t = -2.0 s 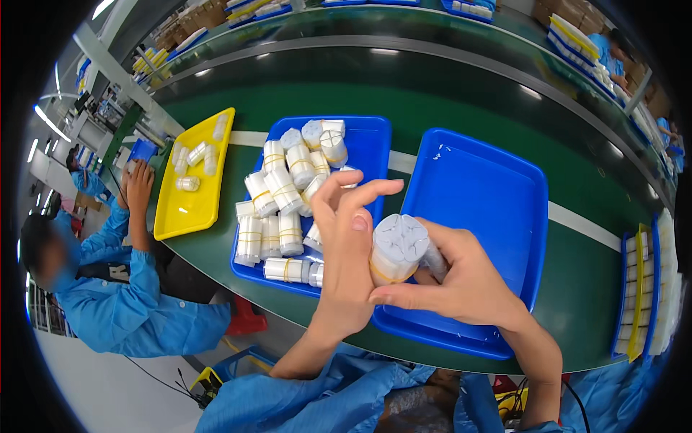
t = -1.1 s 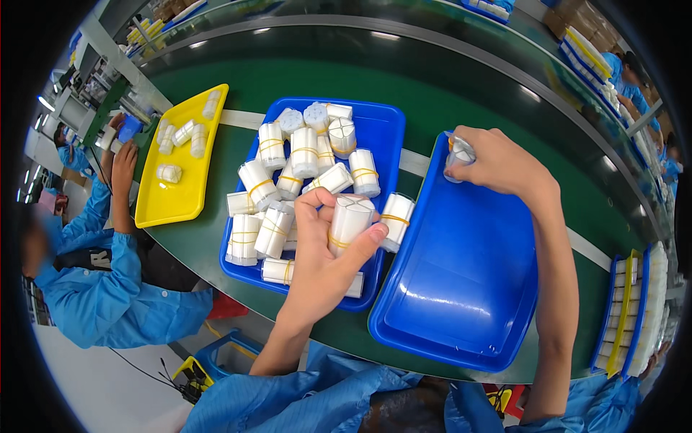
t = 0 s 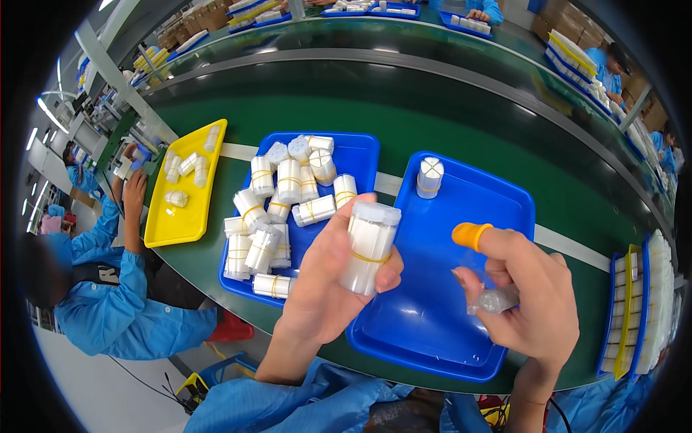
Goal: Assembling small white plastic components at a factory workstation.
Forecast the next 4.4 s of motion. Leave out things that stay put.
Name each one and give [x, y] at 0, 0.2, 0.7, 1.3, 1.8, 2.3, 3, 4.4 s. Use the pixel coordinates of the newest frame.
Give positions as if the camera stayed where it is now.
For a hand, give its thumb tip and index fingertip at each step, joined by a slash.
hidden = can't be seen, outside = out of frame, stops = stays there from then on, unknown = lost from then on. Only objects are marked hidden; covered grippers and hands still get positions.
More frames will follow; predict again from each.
rubber-banded bundle of white plastic parts: [369, 248] [339, 254] [439, 330] [461, 335] [455, 324] [410, 299] [383, 279] [458, 332]
plastic-wrapped needle-tip applicator: [496, 300] [484, 326] [506, 368] [505, 386] [486, 374] [467, 302] [432, 306] [501, 313]
left hand: [321, 215]/[383, 203] [309, 229]/[368, 207] [430, 315]/[461, 288] [442, 317]/[447, 267] [447, 318]/[446, 276] [390, 268]/[395, 222] [389, 270]/[376, 216] [446, 309]/[463, 266]
right hand: [459, 286]/[473, 252] [436, 297]/[448, 270] [589, 244]/[552, 293] [602, 259]/[566, 300] [582, 226]/[540, 272] [412, 349]/[433, 244] [403, 329]/[419, 241] [639, 244]/[593, 261]

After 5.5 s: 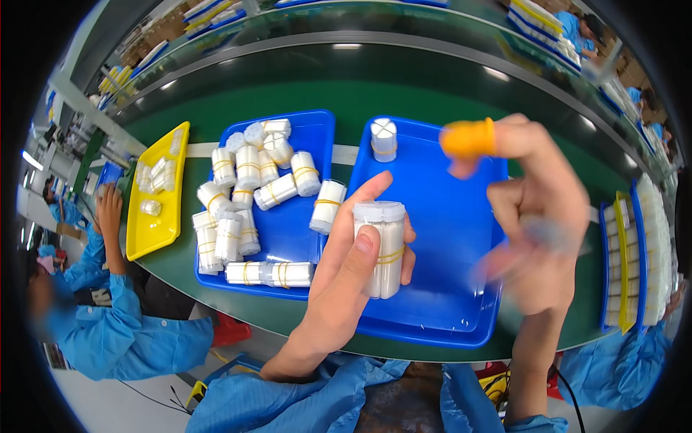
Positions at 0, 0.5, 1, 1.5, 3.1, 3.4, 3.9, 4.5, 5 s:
rubber-banded bundle of white plastic parts: [379, 249] [386, 269] [386, 276] [392, 213] [408, 256] [384, 250] [357, 237] [377, 212] [429, 176]
plastic-wrapped needle-tip applicator: [544, 235] [470, 297] [466, 294] [425, 248] [557, 246] [535, 233] [451, 246] [437, 209] [469, 177]
left hand: [368, 225]/[390, 180] [381, 332]/[345, 184] [392, 307]/[343, 217] [363, 257]/[349, 162] [362, 222]/[434, 215] [344, 208]/[403, 193] [304, 206]/[368, 191] [316, 205]/[304, 175] [338, 215]/[320, 182]
right hand: [533, 234]/[483, 166] [380, 319]/[406, 209] [418, 329]/[388, 193] [374, 247]/[388, 147] [591, 114]/[580, 169] [567, 115]/[553, 180] [412, 267]/[422, 253] [371, 251]/[373, 185] [439, 199]/[439, 158]

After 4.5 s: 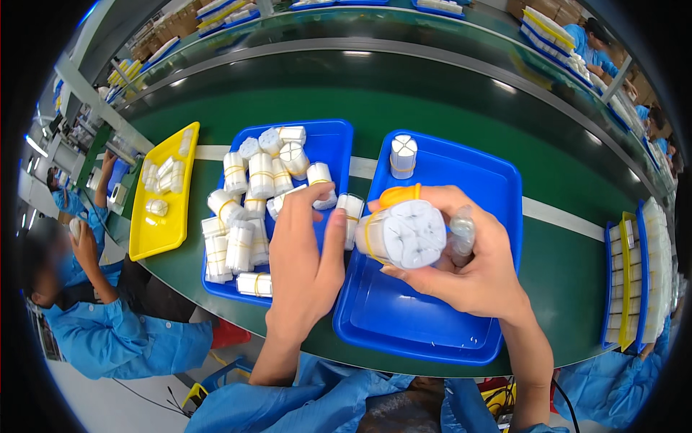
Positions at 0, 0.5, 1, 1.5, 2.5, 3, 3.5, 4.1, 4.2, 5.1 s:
rubber-banded bundle of white plastic parts: [400, 235] [450, 197] [429, 158] stops
rubber-banded bundle of white plastic parts: [349, 220] [338, 213] [345, 218] [373, 229] [349, 253] [356, 232] [432, 303] [435, 317] [430, 306] [354, 243]
plastic-wrapped needle-tip applicator: [462, 235] [489, 200] [472, 152] [507, 213] [417, 228] [453, 216] [463, 239] [478, 275] [480, 282] [449, 294]
left hand: [335, 223]/[322, 190] [355, 232]/[336, 196] [374, 237]/[347, 182] [365, 212]/[378, 204] [305, 209]/[374, 199] [342, 229]/[363, 192] [405, 245]/[459, 242] [414, 256]/[459, 244] [404, 243]/[456, 230] [365, 247]/[354, 192]
right hand: [393, 274]/[398, 208] [458, 221]/[461, 180] [451, 171]/[463, 133] [471, 221]/[467, 207] [382, 264]/[382, 234] [417, 229]/[423, 227] [576, 188]/[553, 249] [574, 174]/[554, 241] [598, 173]/[566, 232] [396, 278]/[409, 228]

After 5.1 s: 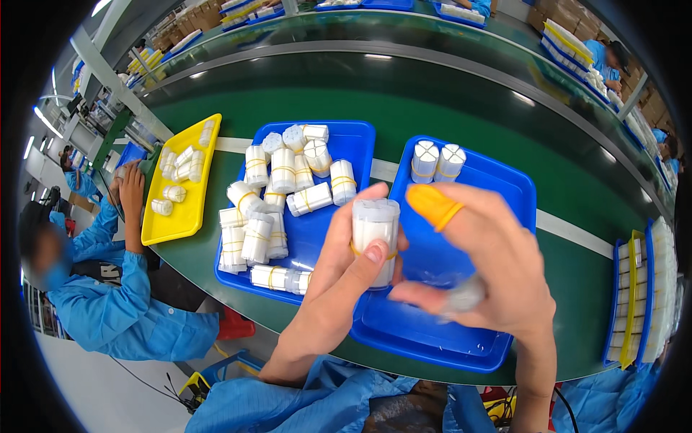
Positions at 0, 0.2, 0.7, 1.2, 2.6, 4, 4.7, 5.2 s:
rubber-banded bundle of white plastic parts: [374, 241] [375, 247] [422, 226] [547, 191] [471, 159] stops
rubber-banded bundle of white plastic parts: [343, 182] [343, 182] [343, 182] [337, 176] [373, 239] [381, 231] [424, 215] [487, 167]
rubber-banded bundle of white plastic parts: [317, 157] [317, 157] [317, 157] [317, 157] [317, 157] [317, 157] [303, 170] [426, 247]
plastic-wrapped needle-tip applicator: [463, 297] [477, 250] [455, 222] [574, 193] [514, 157] [435, 233] [478, 227] [506, 169]
left hand: [385, 246]/[375, 192] [365, 243]/[379, 191] [362, 214]/[363, 165] [354, 197]/[341, 193] [381, 227]/[371, 198] [340, 172]/[414, 185] [303, 176]/[296, 157] [410, 231]/[421, 195]
right hand: [412, 279]/[429, 229] [426, 270]/[431, 249] [408, 252]/[412, 191] [540, 211]/[550, 171] [498, 161]/[510, 127] [404, 274]/[382, 228] [456, 239]/[457, 193] [487, 179]/[498, 154]

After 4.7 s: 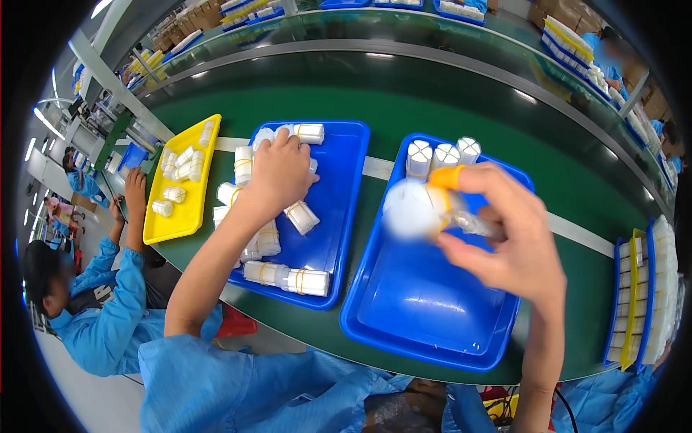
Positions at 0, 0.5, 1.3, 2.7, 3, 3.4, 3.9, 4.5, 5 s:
rubber-banded bundle of white plastic parts: [419, 210] [488, 165] stops
rubber-banded bundle of white plastic parts: [306, 166] [416, 240] [443, 278] [409, 264] [370, 245] [349, 236] [416, 233] [528, 200] [512, 175]
rubber-banded bundle of white plastic parts: [255, 221] [255, 221] [255, 221] [255, 221] [255, 221] [255, 221] [255, 221] [361, 205] [374, 208]
plastic-wrapped needle-tip applicator: [472, 223] [507, 167] [499, 277] [436, 305] [469, 257] [428, 261] [449, 244] [554, 193] [524, 165]
left hand: [305, 172]/[299, 153] [402, 224]/[416, 190] [413, 229]/[467, 234] [428, 258]/[418, 202] [389, 255]/[372, 184] [316, 202]/[369, 183] [324, 228]/[366, 176] [363, 218]/[352, 181] [366, 203]/[383, 188]
right hand: [451, 235]/[452, 189] [488, 177]/[500, 153] [588, 168]/[580, 238] [411, 312]/[416, 237] [418, 275]/[442, 208] [394, 275]/[392, 253] [396, 267]/[426, 213] [525, 214]/[537, 191] [505, 186]/[517, 164]

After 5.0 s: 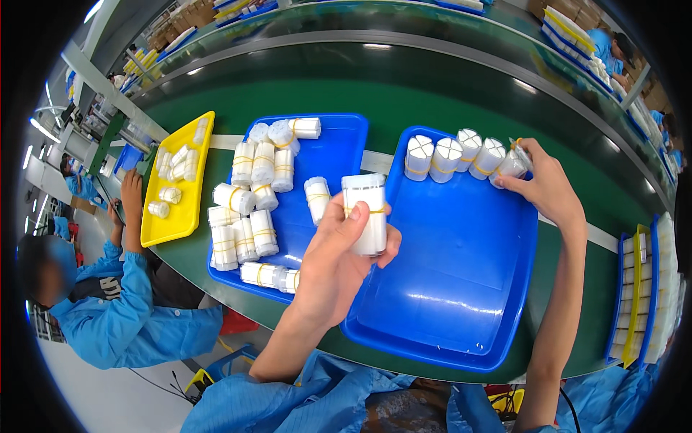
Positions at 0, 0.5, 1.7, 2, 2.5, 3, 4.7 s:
rubber-banded bundle of white plastic parts: [364, 214] [377, 228] [490, 311] [496, 312] [429, 284] [417, 240] [567, 209]
rubber-banded bundle of white plastic parts: [263, 163] [263, 163] [263, 163] [263, 163] [263, 163] [263, 163] [355, 212]
plastic-wrapped needle-tip applicator: [522, 157] [525, 222] [508, 296] [528, 286] [444, 292] [507, 325] [585, 208]
left hand: [356, 206]/[375, 188] [339, 201]/[394, 191] [475, 300]/[481, 266] [479, 293]/[484, 255] [399, 234]/[439, 223] [428, 267]/[393, 189] [365, 217]/[367, 195]
right hand: [503, 180]/[516, 156] [482, 201]/[473, 212] [641, 242]/[603, 302] [649, 203]/[625, 262] [423, 314]/[435, 246] [435, 324]/[467, 219] [566, 219]/[574, 181]

